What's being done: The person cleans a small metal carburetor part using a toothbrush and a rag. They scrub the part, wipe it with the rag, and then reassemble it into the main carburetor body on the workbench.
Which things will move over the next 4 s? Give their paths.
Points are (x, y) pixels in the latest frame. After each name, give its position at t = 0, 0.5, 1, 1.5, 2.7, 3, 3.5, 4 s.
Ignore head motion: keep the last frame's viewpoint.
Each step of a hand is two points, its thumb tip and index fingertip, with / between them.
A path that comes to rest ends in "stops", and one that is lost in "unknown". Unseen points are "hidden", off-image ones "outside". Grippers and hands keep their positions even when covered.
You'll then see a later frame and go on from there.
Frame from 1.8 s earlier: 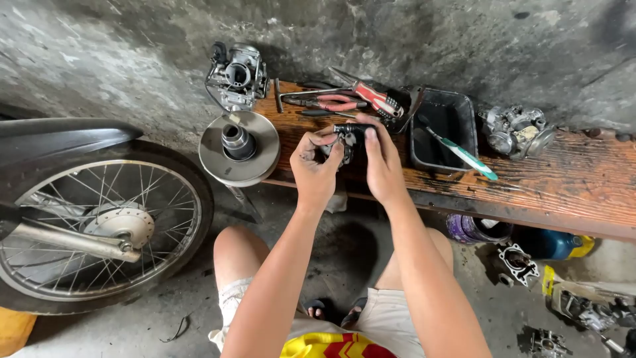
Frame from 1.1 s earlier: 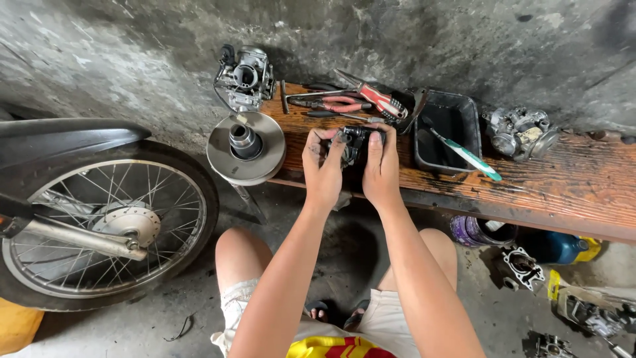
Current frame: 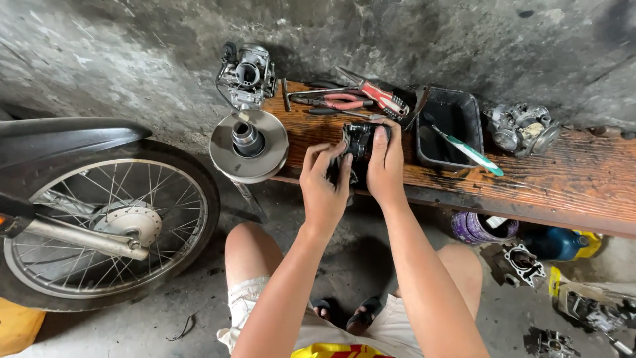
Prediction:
grey rag: (344, 165) (345, 167) (346, 186) (341, 156) (339, 188) (339, 181) (329, 169) (333, 201)
left hand: (346, 153)/(345, 145) (338, 134)/(339, 136) (337, 157)/(338, 170) (358, 140)/(353, 141) (332, 142)/(330, 148) (335, 136)/(334, 145) (342, 151)/(339, 154) (333, 145)/(337, 139)
right hand: (382, 129)/(372, 122) (382, 131)/(372, 124) (382, 130)/(372, 122) (379, 131)/(370, 122) (383, 132)/(369, 116) (383, 130)/(369, 112) (380, 137)/(367, 113) (375, 141)/(372, 111)

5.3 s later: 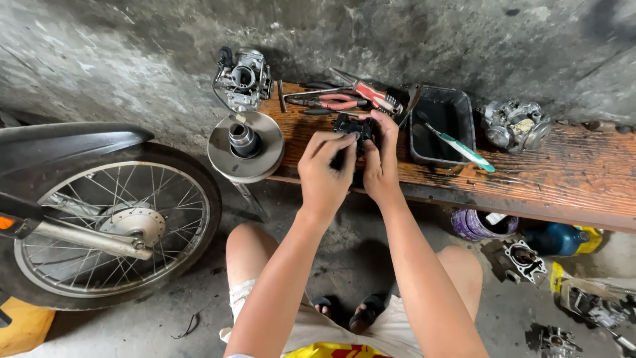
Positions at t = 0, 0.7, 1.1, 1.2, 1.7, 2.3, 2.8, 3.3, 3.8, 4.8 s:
black carburetor body: (357, 132) (353, 133) (351, 132) (353, 133) (361, 137) (354, 138) (356, 139) (346, 135) (349, 137) (342, 139)
grey rag: (339, 159) hidden hidden hidden (328, 124) (318, 92) (312, 103) stops
left hand: (353, 141)/(355, 138) (346, 156)/(351, 153) (356, 157)/(359, 152) (356, 159)/(359, 155) (312, 62)/(310, 53) (321, 102)/(322, 88) (367, 162)/(352, 106) (363, 152)/(342, 99) (360, 151)/(339, 99) (364, 153)/(346, 111)
right hand: (371, 139)/(371, 111) (372, 139)/(370, 117) (376, 137)/(370, 114) (375, 136)/(370, 113) (380, 132)/(376, 115) (377, 133)/(374, 116) (380, 130)/(375, 114) (394, 135)/(397, 120) (477, 143)/(478, 137) (452, 140)/(449, 133)

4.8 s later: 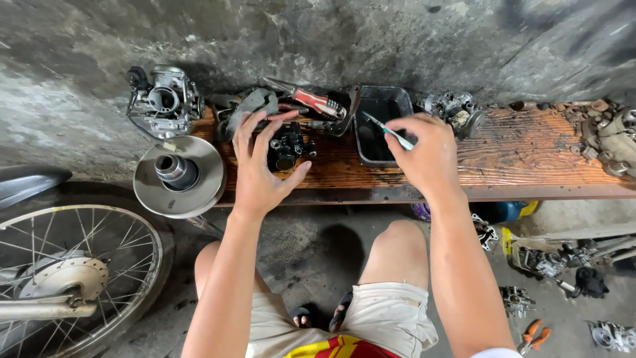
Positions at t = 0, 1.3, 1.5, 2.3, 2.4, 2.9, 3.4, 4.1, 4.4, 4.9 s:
green and white toothbrush: (397, 137) (418, 146) (419, 145) (422, 143) (422, 142) (429, 132) (428, 134) (430, 132) (432, 134) (429, 138)
left hand: (309, 160)/(282, 120) (378, 154)/(377, 143) (371, 148)/(372, 142) (381, 140)/(379, 126) (383, 139)/(380, 121) (375, 127)/(375, 131) (374, 126)/(374, 127) (399, 143)/(392, 135) (398, 142)/(399, 134) (388, 137)/(395, 118)
right hand: (391, 135)/(387, 128) (424, 147)/(424, 143) (425, 146)/(423, 142) (436, 145)/(429, 144) (436, 146)/(429, 144) (440, 147)/(435, 142) (441, 148)/(438, 142) (444, 148)/(440, 143) stops

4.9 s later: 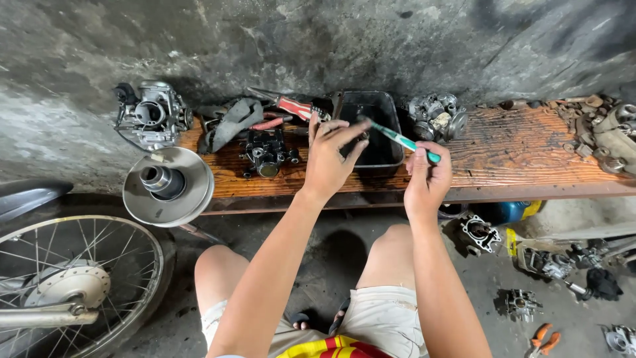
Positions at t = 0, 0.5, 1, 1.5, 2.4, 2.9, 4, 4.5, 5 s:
green and white toothbrush: (399, 139) (408, 146) (414, 136) (410, 140) (415, 139) (425, 132) (415, 141) stops
left hand: (364, 141)/(369, 122) (366, 140)/(362, 120) (363, 138)/(361, 130) (361, 136)/(361, 134) (369, 133)/(370, 135) (369, 134)/(367, 132) (369, 138)/(365, 134) (368, 133)/(369, 134) (366, 131)/(370, 140)
right hand: (422, 150)/(415, 145) (439, 150)/(433, 148) (457, 136)/(443, 142) (449, 139)/(437, 141) (454, 138)/(441, 141) (464, 138)/(450, 138) (456, 138)/(443, 143) stops

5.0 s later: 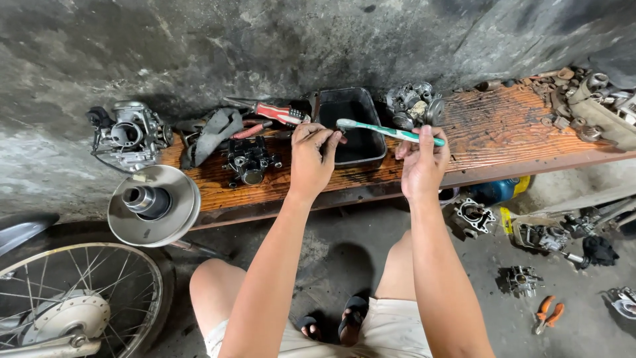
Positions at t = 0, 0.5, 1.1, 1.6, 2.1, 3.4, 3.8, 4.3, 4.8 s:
left hand: (337, 131)/(342, 139) (340, 134)/(339, 136) (343, 137)/(336, 133) (344, 138)/(337, 133) (344, 139)/(338, 134) (344, 137)/(330, 136) stops

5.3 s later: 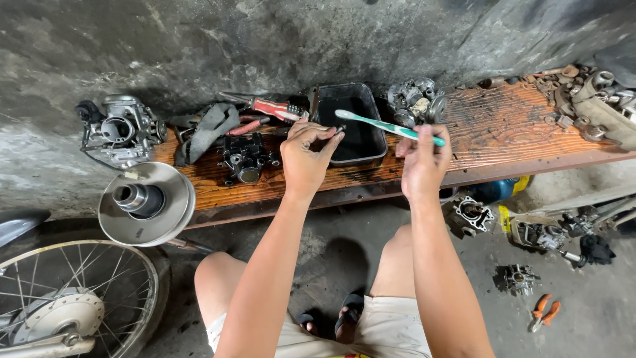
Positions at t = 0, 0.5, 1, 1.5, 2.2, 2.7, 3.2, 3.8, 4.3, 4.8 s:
left hand: (342, 133)/(334, 133) (339, 134)/(333, 132) (341, 134)/(335, 130) (345, 132)/(333, 134) (345, 132)/(332, 134) (354, 140)/(341, 127) stops
right hand: (430, 127)/(420, 131) (430, 127)/(419, 133) (431, 128)/(422, 133) (426, 126)/(418, 132) (436, 126)/(424, 131) (426, 125)/(416, 132) (443, 125)/(431, 130) (440, 125)/(429, 132) (434, 125)/(425, 132) (439, 127)/(428, 133)

